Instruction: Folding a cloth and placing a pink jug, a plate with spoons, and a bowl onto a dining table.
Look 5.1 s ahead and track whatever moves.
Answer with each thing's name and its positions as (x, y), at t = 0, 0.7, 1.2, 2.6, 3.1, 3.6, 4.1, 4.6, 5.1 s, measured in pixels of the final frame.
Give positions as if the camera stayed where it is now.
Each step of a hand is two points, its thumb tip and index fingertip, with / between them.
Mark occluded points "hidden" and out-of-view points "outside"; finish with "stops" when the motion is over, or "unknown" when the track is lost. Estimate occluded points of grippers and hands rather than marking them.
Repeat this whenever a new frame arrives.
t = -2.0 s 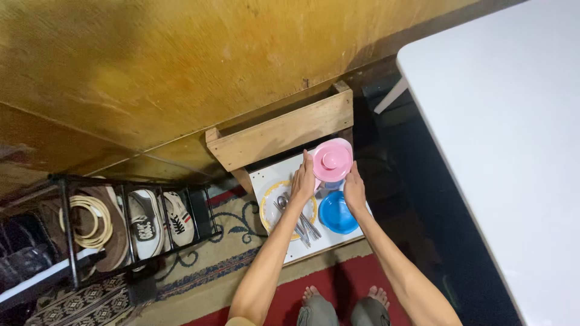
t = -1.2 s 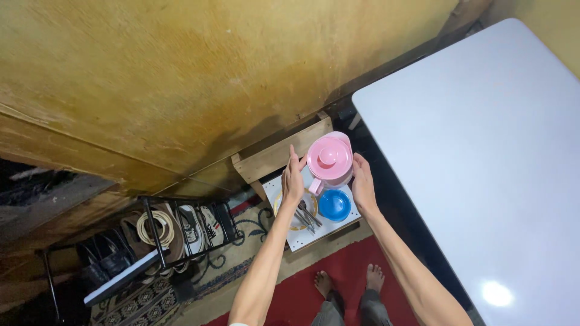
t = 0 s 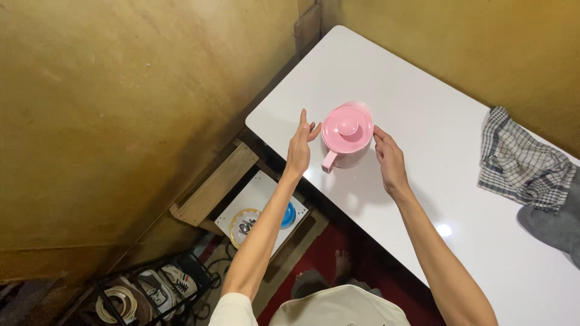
pink jug: (347, 136) (403, 117) (419, 111) (431, 118) (429, 118) (428, 120) (421, 105) (419, 103) (421, 110)
left hand: (305, 123)/(302, 110) (376, 92)/(372, 83) (399, 78)/(395, 73) (417, 83)/(413, 82) (424, 89)/(417, 88) (421, 97)/(416, 99) (409, 78)/(411, 88) (403, 78)/(408, 84) (431, 82)/(432, 85)
right hand: (379, 143)/(373, 128) (438, 127)/(435, 109) (450, 122)/(452, 105) (463, 124)/(462, 113) (463, 130)/(467, 119) (458, 130)/(458, 124) (452, 109)/(449, 101) (450, 106)/(447, 99) (464, 115)/(459, 116)

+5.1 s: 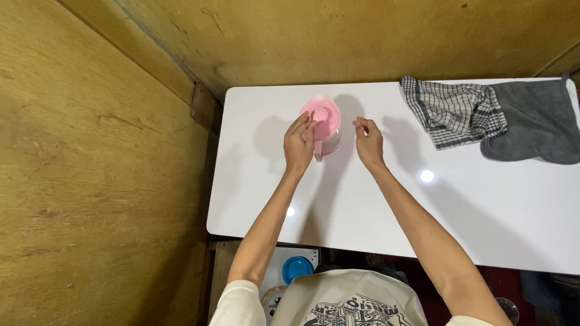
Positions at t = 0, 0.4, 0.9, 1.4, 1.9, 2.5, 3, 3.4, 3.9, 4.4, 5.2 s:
black-and-white checkered cloth: (454, 113) (454, 113) (454, 113) (454, 113) (447, 114) (449, 113) (450, 118) (442, 120) (428, 141) (436, 147) (444, 164)
left hand: (312, 124)/(315, 122) (381, 143)/(373, 140) (427, 148)/(426, 143) (447, 137)/(446, 131) (438, 132)/(442, 121) (436, 135)/(439, 123) (451, 138)/(450, 119) (436, 123)/(433, 120) (463, 122)/(462, 119) (450, 130)/(443, 128) (473, 139)/(470, 137)
right hand: (358, 123)/(355, 124) (396, 137)/(400, 146) (470, 154)/(470, 147) (504, 142)/(496, 134) (497, 126)/(481, 113) (492, 123)/(483, 110) (496, 109)/(498, 104) (512, 105)/(514, 102) (477, 168)/(490, 123) (507, 134)/(498, 133) (485, 170)/(488, 150)

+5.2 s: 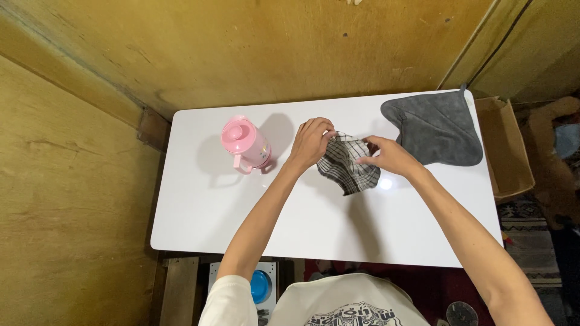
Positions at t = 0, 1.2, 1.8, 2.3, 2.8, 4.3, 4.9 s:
black-and-white checkered cloth: (349, 163) (321, 154) (359, 166) (370, 161) (357, 146) (353, 174) (355, 152)
left hand: (332, 133)/(332, 133) (312, 143)/(311, 145) (334, 161)/(323, 138) (344, 164)/(336, 151) (313, 129)/(317, 128) (319, 187)/(322, 185) (316, 166)/(318, 164)
right hand: (357, 161)/(363, 145) (355, 161)/(359, 144) (367, 152)/(366, 147) (377, 147)/(379, 140) (395, 129)/(394, 126) (390, 191)/(388, 186) (392, 166)/(390, 163)

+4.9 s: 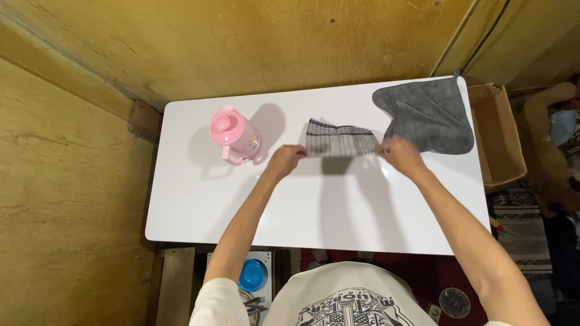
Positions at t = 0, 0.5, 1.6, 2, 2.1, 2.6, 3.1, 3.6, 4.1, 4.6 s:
black-and-white checkered cloth: (341, 140) (341, 168) (337, 161) (337, 162) (335, 162) (334, 161) (331, 156) stops
left hand: (302, 155)/(305, 153) (305, 165)/(307, 163) (325, 167)/(324, 153) (329, 173)/(318, 156) (331, 170)/(321, 153) (331, 167)/(322, 149) (335, 172)/(329, 162) (330, 167)/(324, 149) (331, 189)/(328, 170) (327, 186)/(326, 181)
right hand: (378, 154)/(377, 151) (372, 165)/(373, 161) (345, 168)/(348, 151) (344, 174)/(352, 156) (341, 169)/(348, 150) (338, 166)/(340, 147) (343, 161)/(351, 152) (342, 176)/(345, 153) (349, 183)/(345, 161) (358, 178)/(353, 172)

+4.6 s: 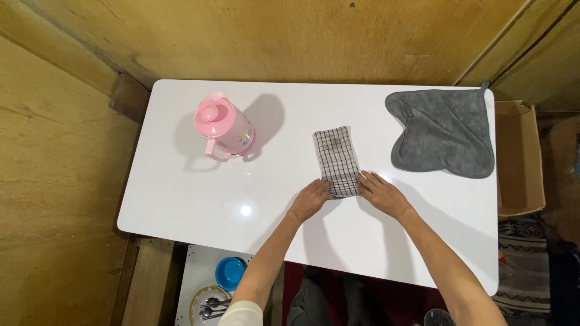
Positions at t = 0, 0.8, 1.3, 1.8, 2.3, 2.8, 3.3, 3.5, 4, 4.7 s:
black-and-white checkered cloth: (337, 162) (338, 164) (340, 164) (338, 165) (339, 166) (340, 165) (350, 163) (351, 164) (356, 150) (351, 138)
left hand: (329, 199)/(329, 192) (321, 178)/(323, 172) (336, 165)/(324, 156) (329, 151)/(320, 144) (323, 146)/(321, 136) (336, 159)/(333, 140) (341, 169)/(339, 150) (343, 170)/(341, 153) (324, 173)/(321, 171) (207, 257)/(205, 279)
right hand: (366, 194)/(360, 187) (357, 176)/(357, 174) (358, 152)/(357, 152) (349, 149)/(351, 148) (349, 147)/(353, 138) (341, 159)/(346, 140) (351, 160)/(358, 141) (352, 162)/(361, 142) (354, 170)/(352, 165) (223, 237)/(234, 239)

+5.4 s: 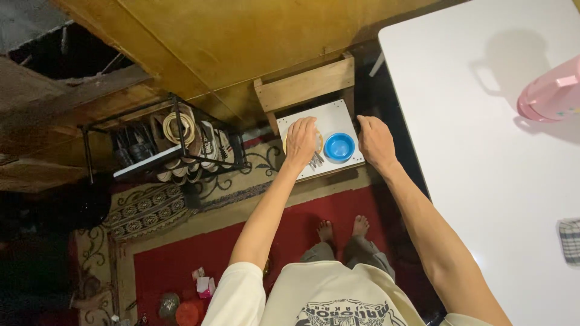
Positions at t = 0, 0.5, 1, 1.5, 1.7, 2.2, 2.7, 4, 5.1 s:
yellow-rimmed plate with spoons: (314, 147) (314, 147) (314, 147) (314, 147) (314, 147) (298, 155) (298, 156) (319, 122) (434, 138)
left hand: (314, 131)/(315, 122) (277, 120)/(266, 108) (257, 119)/(249, 111) (263, 130)/(257, 125) (264, 131)/(259, 130) (258, 135)/(268, 144) (255, 136)/(268, 144) (250, 91)/(276, 98) (407, 78)/(403, 96)
right hand: (362, 130)/(360, 118) (307, 118)/(313, 102) (282, 116)/(285, 103) (285, 125)/(290, 119) (286, 127)/(291, 123) (288, 125)/(294, 124) (292, 124)/(298, 125) (337, 89)/(331, 102) (526, 136)/(511, 140)

